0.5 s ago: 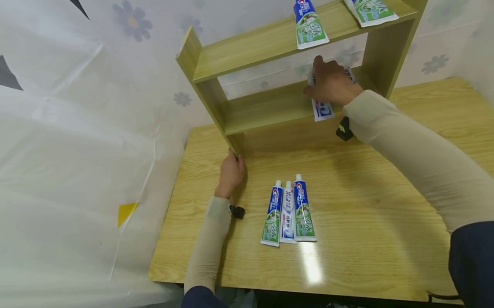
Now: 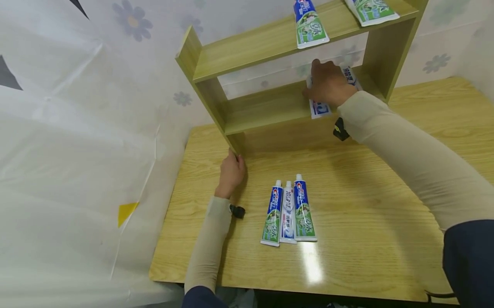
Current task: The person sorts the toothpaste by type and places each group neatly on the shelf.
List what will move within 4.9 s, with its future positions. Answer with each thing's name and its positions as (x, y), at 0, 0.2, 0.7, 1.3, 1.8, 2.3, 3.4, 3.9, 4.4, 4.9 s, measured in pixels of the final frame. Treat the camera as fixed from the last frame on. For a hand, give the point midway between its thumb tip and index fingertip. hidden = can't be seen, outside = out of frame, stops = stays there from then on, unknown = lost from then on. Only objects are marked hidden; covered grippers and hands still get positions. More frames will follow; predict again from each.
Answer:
green and blue toothpaste tube: (303, 210) (303, 210) (303, 210) (303, 210) (303, 210) (303, 210) (306, 212) (308, 212) (305, 193) (300, 162)
right hand: (313, 82) (313, 79) (306, 81) (299, 122) (297, 142) (295, 165) (293, 191) (293, 192) (289, 172) (284, 142)

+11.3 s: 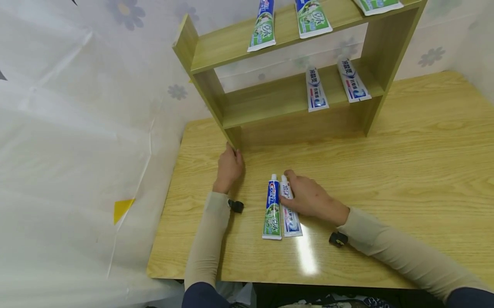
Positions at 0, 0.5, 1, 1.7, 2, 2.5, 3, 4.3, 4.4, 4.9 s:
white toothpaste tube: (289, 208) (296, 208) (298, 208) (295, 179) (292, 163) (289, 136) (286, 116) (279, 101) stops
right hand: (283, 186) (284, 187) (285, 187) (282, 157) (280, 141) (277, 112) (275, 91) (277, 80) stops

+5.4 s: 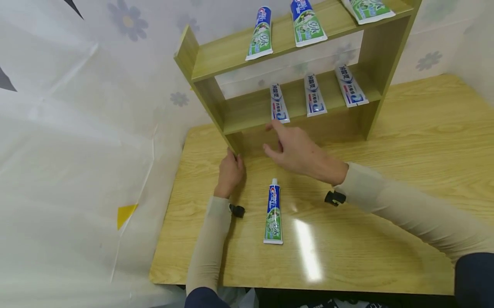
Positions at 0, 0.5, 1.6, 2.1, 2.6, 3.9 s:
green and blue toothpaste tube: (273, 212) (273, 212) (284, 217) (280, 196) (257, 144) hidden
right hand: (266, 139) (267, 195) (271, 202) (262, 179) (240, 124) unknown

